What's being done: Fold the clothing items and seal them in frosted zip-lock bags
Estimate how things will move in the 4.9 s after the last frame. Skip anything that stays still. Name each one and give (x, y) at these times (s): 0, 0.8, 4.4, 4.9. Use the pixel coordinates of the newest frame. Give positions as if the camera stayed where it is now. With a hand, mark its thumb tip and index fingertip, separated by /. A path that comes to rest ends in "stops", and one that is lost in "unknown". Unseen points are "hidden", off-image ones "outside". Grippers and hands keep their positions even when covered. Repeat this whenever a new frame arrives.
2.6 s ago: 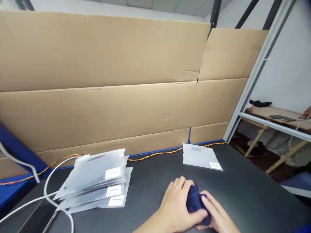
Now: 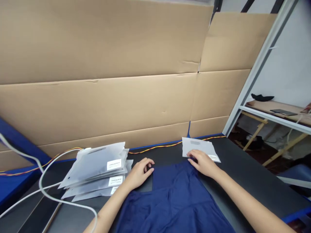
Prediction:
navy blue garment: (175, 202) (174, 194) (168, 193) (175, 183)
left hand: (153, 169)/(155, 167) (150, 164)/(151, 168) (156, 204)/(158, 201) (176, 199)/(189, 182)

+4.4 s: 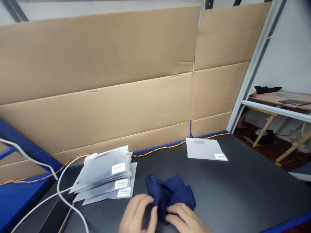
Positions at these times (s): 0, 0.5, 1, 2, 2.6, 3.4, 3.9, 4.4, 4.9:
navy blue garment: (170, 194) (177, 184) (216, 197) (186, 169) (175, 169) (177, 175) (178, 181) (175, 183) (175, 185)
frosted zip-lock bag: (205, 149) (205, 149) (202, 153) (173, 205) (174, 202) (170, 200) (176, 203) (175, 205) (173, 204)
left hand: (159, 205)/(161, 202) (178, 199)/(190, 182) (199, 169)/(200, 161) (165, 185)/(167, 184) (165, 184)/(167, 186) (164, 179)/(162, 181) (162, 189)/(160, 188) (163, 188)/(167, 176) (163, 186)/(165, 182)

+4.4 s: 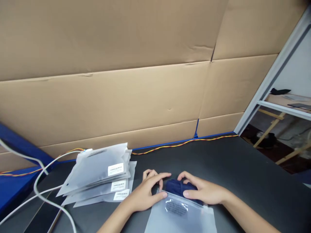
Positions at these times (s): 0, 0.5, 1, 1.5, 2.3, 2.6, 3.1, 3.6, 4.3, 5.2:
navy blue garment: (181, 190) (181, 192) (181, 198) hidden hidden hidden hidden hidden hidden hidden
frosted zip-lock bag: (181, 216) (179, 215) (175, 215) (169, 210) (170, 213) (163, 226) (172, 217) (188, 205) (213, 149) (213, 148)
frosted zip-lock bag: (96, 168) (96, 168) (96, 168) (96, 168) (96, 168) (96, 168) (96, 168) (96, 168) (85, 172) (181, 204)
left hand: (167, 193)/(171, 180) (166, 192)/(169, 187) (166, 186)/(166, 195) (160, 177)/(160, 187) (157, 194)/(158, 201) (172, 194)/(172, 196) (166, 193)/(165, 197) (160, 187)/(159, 190) (120, 178)/(123, 167) (196, 223)/(199, 215)
right hand: (186, 196)/(181, 186) (186, 190)/(186, 195) (192, 207)/(187, 208) (187, 208)/(182, 196) (186, 193)/(186, 189) (173, 199)/(179, 204) (181, 181)/(187, 188) (196, 165)/(201, 172) (224, 140)/(224, 143) (186, 183)/(184, 183)

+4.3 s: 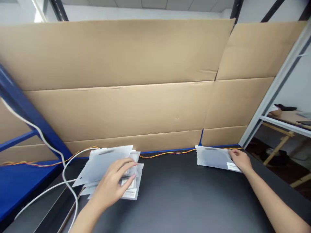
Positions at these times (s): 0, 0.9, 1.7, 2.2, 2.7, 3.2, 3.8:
frosted zip-lock bag: (104, 165) (185, 205) (190, 209) (189, 210) (187, 207) (176, 203) (172, 206)
left hand: (133, 174)/(136, 164) (199, 224)/(202, 217) (168, 185)/(167, 191) (168, 188)/(164, 194) (165, 182)/(163, 190) (162, 172)/(162, 180) (164, 174)/(164, 180)
right hand: (228, 151)/(229, 154) (191, 186)/(189, 186) (191, 191)/(190, 192) (170, 189)/(168, 190) (210, 198)/(212, 203) (181, 186)/(175, 189) (180, 210)/(176, 201)

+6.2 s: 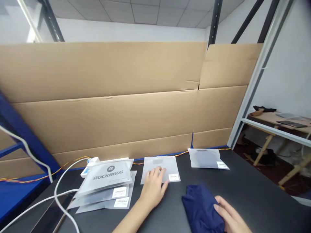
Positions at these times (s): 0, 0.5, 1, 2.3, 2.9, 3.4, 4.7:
navy blue garment: (203, 210) (186, 212) (179, 210) (178, 219) (178, 211) (174, 203) (174, 209)
left hand: (169, 182)/(169, 173) (173, 213)/(173, 193) (167, 222)/(169, 205) unknown
right hand: (215, 202)/(211, 202) (197, 207)/(196, 201) (200, 206)/(198, 198) (222, 228)/(215, 221) (200, 179)/(199, 182) (190, 168)/(191, 173) (193, 174)/(194, 176)

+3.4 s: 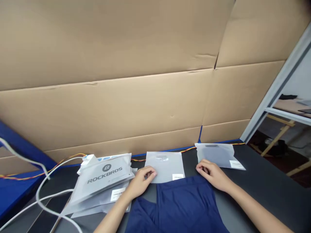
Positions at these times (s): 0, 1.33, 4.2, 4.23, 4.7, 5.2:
frosted zip-lock bag: (165, 166) (165, 166) (165, 166) (165, 166) (166, 168) (164, 213)
navy blue garment: (180, 208) (179, 217) (211, 214) (211, 214) (219, 217) hidden
left hand: (156, 172)/(157, 177) (161, 186)/(160, 186) unknown
right hand: (198, 168)/(198, 173) (202, 176)/(203, 178) unknown

